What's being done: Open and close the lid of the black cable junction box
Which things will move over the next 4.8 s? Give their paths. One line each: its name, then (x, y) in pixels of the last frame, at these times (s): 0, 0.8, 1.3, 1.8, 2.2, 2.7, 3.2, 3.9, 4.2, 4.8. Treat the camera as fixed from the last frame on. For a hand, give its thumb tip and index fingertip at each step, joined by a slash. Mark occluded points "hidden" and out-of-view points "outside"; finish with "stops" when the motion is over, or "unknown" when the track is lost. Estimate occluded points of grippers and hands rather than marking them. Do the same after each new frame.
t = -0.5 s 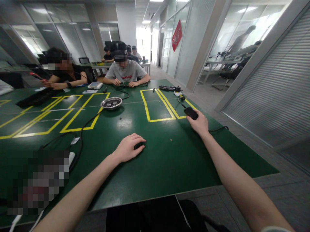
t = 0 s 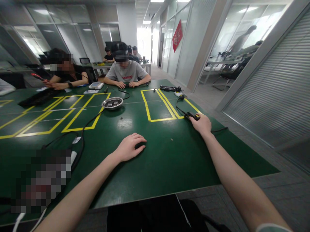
black junction box base: (193, 118) (193, 119) (185, 121) (149, 166) (151, 159) (150, 153) (150, 149) (148, 146) stops
black junction box lid: (191, 115) (192, 115) (190, 116) (144, 149) (145, 144) (144, 133) (146, 132) (144, 129) stops
circuit board with black power cable: (195, 117) (195, 117) (192, 119) (150, 153) (152, 145) (153, 141) (147, 140) (146, 138) stops
left hand: (144, 146)/(147, 144) (145, 147)/(146, 146) (145, 146)/(147, 146) (151, 155)/(151, 146) (149, 155)/(150, 141) (148, 148)/(145, 134) (146, 144)/(145, 133) (144, 142)/(144, 132) (143, 140)/(142, 132) (137, 133)/(129, 141)
right hand: (190, 117)/(194, 115) (189, 118)/(194, 116) (186, 120)/(189, 117) (152, 157)/(145, 151) (152, 151)/(148, 142) (160, 140)/(163, 139) (153, 139)/(155, 139) (152, 137)/(155, 138) (152, 136)/(155, 137) (155, 133)/(161, 141)

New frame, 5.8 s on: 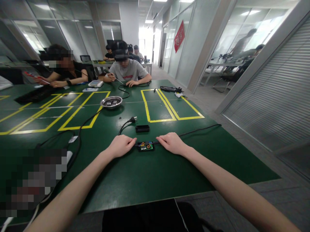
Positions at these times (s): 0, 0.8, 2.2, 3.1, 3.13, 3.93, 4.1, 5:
black junction box lid: (142, 128) (142, 128) (142, 128) (142, 128) (142, 128) (146, 134) (146, 134) (146, 139)
left hand: (136, 139)/(128, 149) (139, 138)/(130, 149) (140, 137)/(135, 146) (138, 134)/(139, 131) (138, 134)/(139, 130) (143, 148)/(141, 139) (142, 148)/(142, 136) (143, 148)/(144, 138)
right hand: (155, 138)/(163, 147) (156, 146)/(157, 148) (155, 146)/(155, 147) (151, 138)/(152, 139) (151, 139)/(152, 138) (154, 138)/(148, 129) (154, 138)/(148, 131) (151, 142)/(149, 138)

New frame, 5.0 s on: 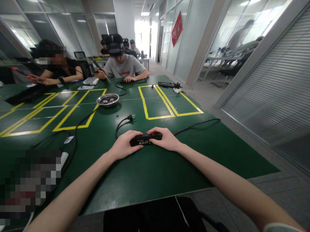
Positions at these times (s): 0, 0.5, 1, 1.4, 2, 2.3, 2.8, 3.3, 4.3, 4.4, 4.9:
black junction box base: (144, 142) (146, 143) (146, 142) (145, 142) (145, 142) (146, 142) (144, 142) (146, 141) (147, 141) (146, 141) (179, 110)
black junction box lid: (144, 137) (146, 139) (146, 138) (145, 139) (145, 139) (146, 139) (143, 139) (146, 138) (147, 138) (145, 139) (180, 108)
circuit board with black power cable: (144, 142) (146, 142) (146, 141) (145, 141) (145, 141) (146, 141) (144, 141) (146, 140) (147, 139) (146, 140) (179, 109)
left hand: (142, 146)/(143, 136) (142, 146)/(143, 139) (142, 145)/(142, 138) (142, 145)/(140, 139) (143, 145)/(140, 141) (145, 145)/(140, 142) (145, 142)/(142, 144) (147, 146)/(141, 140) (146, 143)/(142, 140) (146, 143)/(142, 142) (142, 139)/(144, 128)
right hand: (150, 140)/(147, 136) (153, 145)/(151, 138) (152, 146)/(147, 138) (150, 145)/(146, 138) (149, 144)/(145, 139) (148, 146)/(144, 139) (152, 142)/(143, 139) (151, 145)/(150, 139) (148, 148)/(143, 134) (148, 151)/(141, 136) (175, 113)/(177, 106)

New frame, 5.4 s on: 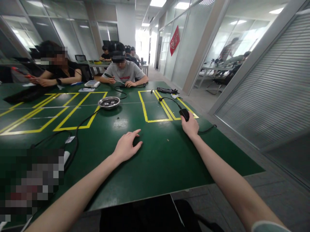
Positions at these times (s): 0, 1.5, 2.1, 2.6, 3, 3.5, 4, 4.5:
black junction box base: (185, 115) (192, 118) (189, 121) (190, 120) (177, 123) (145, 154) (148, 157) (147, 156)
black junction box lid: (185, 113) (191, 115) (190, 116) (190, 116) (174, 118) (140, 148) (141, 144) (143, 138)
circuit board with black power cable: (185, 115) (193, 117) (191, 119) (194, 118) (179, 121) (145, 152) (147, 145) (148, 144)
left hand: (140, 142)/(141, 130) (140, 144)/(142, 136) (140, 144)/(143, 137) (140, 144)/(142, 140) (141, 146)/(143, 141) (147, 156)/(145, 147) (146, 157)/(150, 137) (146, 157)/(148, 136)
right hand: (182, 117)/(187, 112) (191, 116)/(194, 114) (193, 117)/(195, 116) (190, 117)/(194, 116) (175, 124)/(176, 121) (146, 158)/(140, 151) (154, 146)/(150, 143) (152, 142)/(153, 143)

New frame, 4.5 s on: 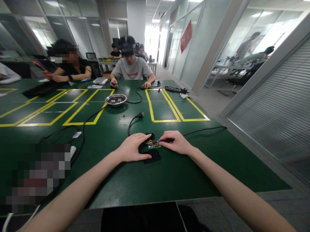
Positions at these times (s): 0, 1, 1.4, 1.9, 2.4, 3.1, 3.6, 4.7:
circuit board with black power cable: (153, 144) (149, 144) (149, 142) (149, 153) (149, 152) (151, 153) (151, 151) (153, 151)
left hand: (151, 158)/(153, 136) (149, 150)/(151, 138) (148, 144)/(148, 137) (144, 141)/(134, 150) (144, 143)/(136, 150) (146, 145)/(139, 151) (145, 140)/(139, 148) (148, 141)/(142, 148)
right hand: (158, 143)/(158, 143) (155, 142)/(153, 144) (155, 141)/(153, 143) (156, 150)/(155, 152) (155, 148)/(156, 151) (157, 148)/(158, 146) (156, 143)/(157, 143) (158, 142)/(157, 141)

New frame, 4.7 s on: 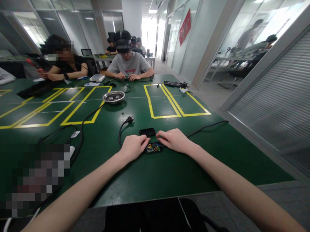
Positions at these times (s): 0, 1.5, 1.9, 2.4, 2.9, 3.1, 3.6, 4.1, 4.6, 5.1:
black junction box base: (154, 150) (153, 147) (153, 147) (153, 147) (153, 147) (153, 147) (153, 148) (154, 147) (154, 143) (155, 142)
black junction box lid: (147, 132) (146, 131) (151, 135) (151, 136) (151, 138) (151, 142) (153, 143) (154, 143) (154, 140) (155, 138)
circuit board with black power cable: (154, 148) (153, 145) (153, 145) (153, 145) (153, 145) (153, 147) (153, 146) (154, 145) (154, 142) (155, 140)
left hand: (148, 138)/(143, 145) (143, 138)/(141, 131) (147, 141)/(145, 136) (144, 141)/(147, 136) (139, 141)/(147, 138) (140, 140)/(147, 142) (149, 143)/(149, 142) (154, 151)/(142, 149) (153, 148)/(147, 142) (152, 145)/(149, 141)
right hand: (158, 139)/(157, 138) (157, 133)/(153, 127) (157, 135)/(155, 130) (158, 136)/(151, 134) (158, 135)/(152, 137) (156, 142)/(154, 141) (155, 147)/(152, 140) (156, 151)/(153, 143) (154, 147)/(157, 142) (154, 145)/(154, 140)

